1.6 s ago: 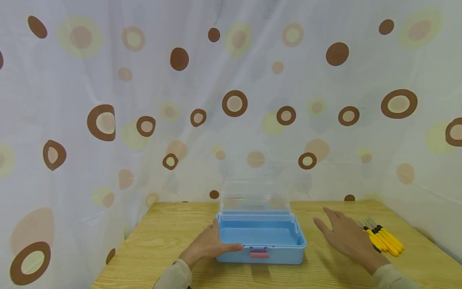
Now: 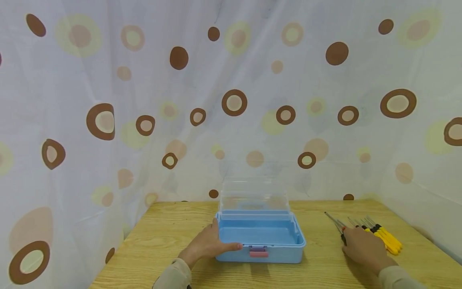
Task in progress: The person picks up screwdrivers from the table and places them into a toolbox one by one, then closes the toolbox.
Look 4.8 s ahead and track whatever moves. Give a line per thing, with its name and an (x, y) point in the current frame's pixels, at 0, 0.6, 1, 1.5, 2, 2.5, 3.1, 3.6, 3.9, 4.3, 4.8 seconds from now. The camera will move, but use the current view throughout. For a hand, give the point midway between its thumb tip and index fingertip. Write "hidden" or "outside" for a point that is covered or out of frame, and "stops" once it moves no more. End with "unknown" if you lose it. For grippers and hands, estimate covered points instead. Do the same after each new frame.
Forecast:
short black screwdriver: (344, 238) (344, 237) (344, 232) (343, 223) (339, 218) (326, 213) (305, 215) (290, 219) (284, 223) (277, 228) (274, 237)
right hand: (347, 242) (347, 240) (346, 235) (349, 222) (348, 215) (337, 209) (316, 209) (300, 212) (294, 215) (286, 219) (282, 224)

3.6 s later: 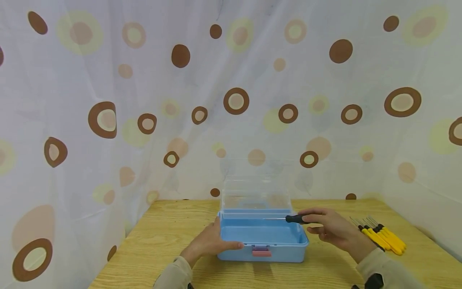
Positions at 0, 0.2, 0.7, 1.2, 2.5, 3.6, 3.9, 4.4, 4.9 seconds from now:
short black screwdriver: (292, 218) (286, 222) (278, 228) (276, 236) hidden hidden hidden hidden hidden
right hand: (302, 212) (296, 214) (287, 219) (284, 224) (288, 221) (310, 214) (319, 214) (333, 215) (347, 217)

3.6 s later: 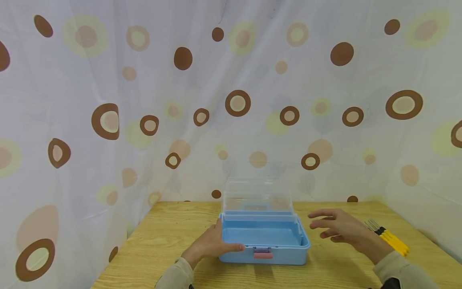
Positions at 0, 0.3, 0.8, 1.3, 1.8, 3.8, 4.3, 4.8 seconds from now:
right hand: (312, 216) (320, 216) (335, 217) (348, 219) (356, 224) (363, 245) unknown

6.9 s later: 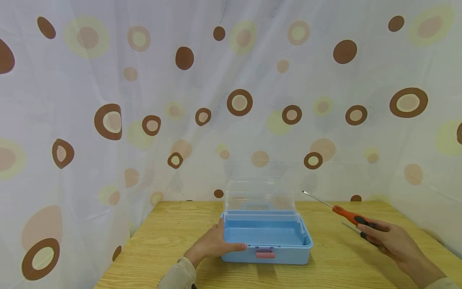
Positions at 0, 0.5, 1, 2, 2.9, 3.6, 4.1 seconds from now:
orange and black screwdriver: (341, 212) (332, 212) (324, 214) (303, 218) (283, 228) (285, 237) (285, 243)
right hand: (357, 220) (351, 218) (343, 217) (321, 219) (299, 223) (295, 221) (300, 216)

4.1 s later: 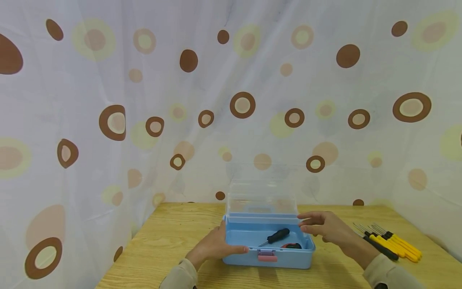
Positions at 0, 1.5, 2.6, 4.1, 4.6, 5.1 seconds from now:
right hand: (302, 219) (322, 218) (346, 219) (372, 229) unknown

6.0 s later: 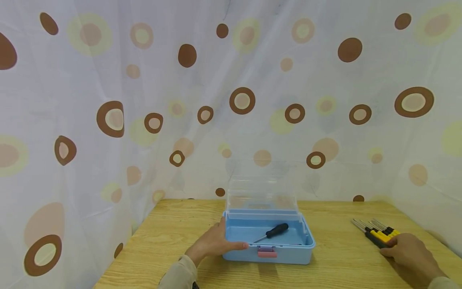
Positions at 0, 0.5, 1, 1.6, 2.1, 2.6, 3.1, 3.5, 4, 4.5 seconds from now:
slim black screwdriver: (372, 238) (371, 237) (371, 234) (371, 229) (362, 224) (352, 219) (342, 216) (332, 217) (314, 221) (304, 223)
right hand: (383, 249) (382, 246) (382, 240) (382, 230) unknown

